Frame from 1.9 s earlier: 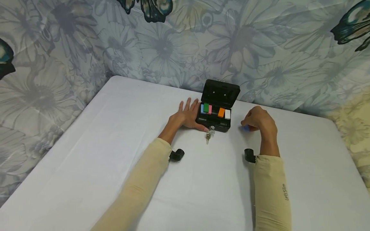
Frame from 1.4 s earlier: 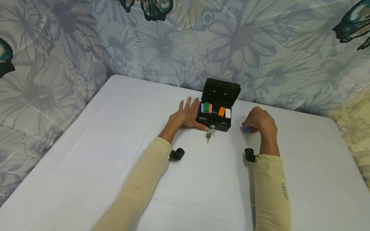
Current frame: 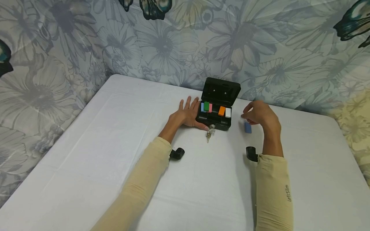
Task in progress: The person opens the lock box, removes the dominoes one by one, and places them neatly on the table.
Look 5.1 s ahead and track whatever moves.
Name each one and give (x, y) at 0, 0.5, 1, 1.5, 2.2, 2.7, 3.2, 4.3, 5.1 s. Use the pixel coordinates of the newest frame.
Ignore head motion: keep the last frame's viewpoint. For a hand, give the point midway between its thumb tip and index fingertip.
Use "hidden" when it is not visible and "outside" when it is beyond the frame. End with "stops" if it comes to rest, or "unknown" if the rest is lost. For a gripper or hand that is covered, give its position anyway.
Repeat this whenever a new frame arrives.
orange domino: (222, 111) (222, 111) (222, 112) (219, 113) (220, 109) (224, 108) (230, 107) (252, 120) (255, 128)
right hand: (248, 116) (238, 105) (230, 106) (226, 108) (225, 105) (230, 103) (235, 102) (259, 116) (262, 125)

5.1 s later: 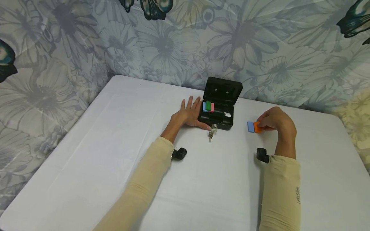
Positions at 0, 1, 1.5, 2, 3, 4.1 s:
right hand: (265, 124) (265, 125) (265, 123) (260, 114) (233, 107) (231, 109)

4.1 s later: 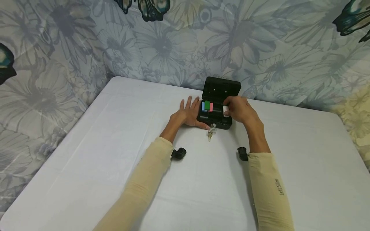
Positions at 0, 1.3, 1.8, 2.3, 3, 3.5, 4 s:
white domino: (225, 111) (226, 107) (230, 105) (235, 105) (238, 104) (245, 105) (253, 107)
right hand: (229, 109) (233, 104) (237, 102) (241, 101) (245, 101) (252, 101) (260, 103)

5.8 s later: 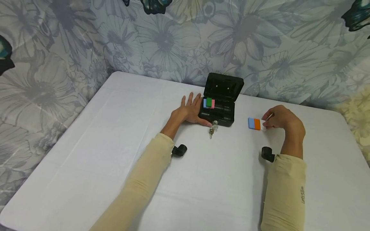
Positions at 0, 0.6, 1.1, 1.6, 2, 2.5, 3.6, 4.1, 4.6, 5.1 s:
right hand: (271, 123) (271, 121) (271, 116) (267, 110) (259, 106) (250, 104) (225, 99) (218, 98) (214, 100) (212, 100)

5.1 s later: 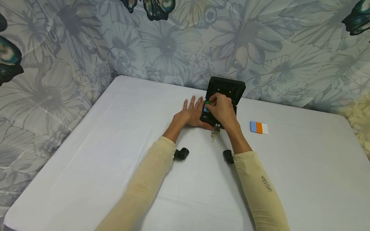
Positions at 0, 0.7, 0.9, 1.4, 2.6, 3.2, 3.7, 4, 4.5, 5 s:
green domino: (208, 105) (208, 104) (207, 104) (207, 103) (207, 100) (217, 96) (221, 94) (227, 93) (240, 93) (246, 95)
right hand: (214, 103) (214, 100) (212, 101) (212, 101) (213, 99) (223, 92) (228, 90) (235, 89) (249, 90) (254, 91)

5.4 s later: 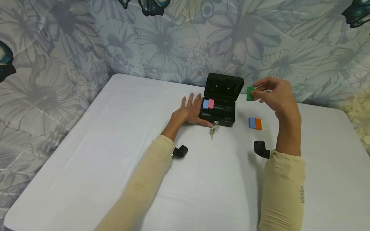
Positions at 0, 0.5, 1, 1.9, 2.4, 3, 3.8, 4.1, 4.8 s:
green domino: (250, 94) (259, 96) (265, 99) (266, 101) (270, 106) (272, 119) (270, 126) stops
right hand: (259, 89) (266, 92) (272, 94) (273, 96) (277, 103) (281, 115) (279, 123) stops

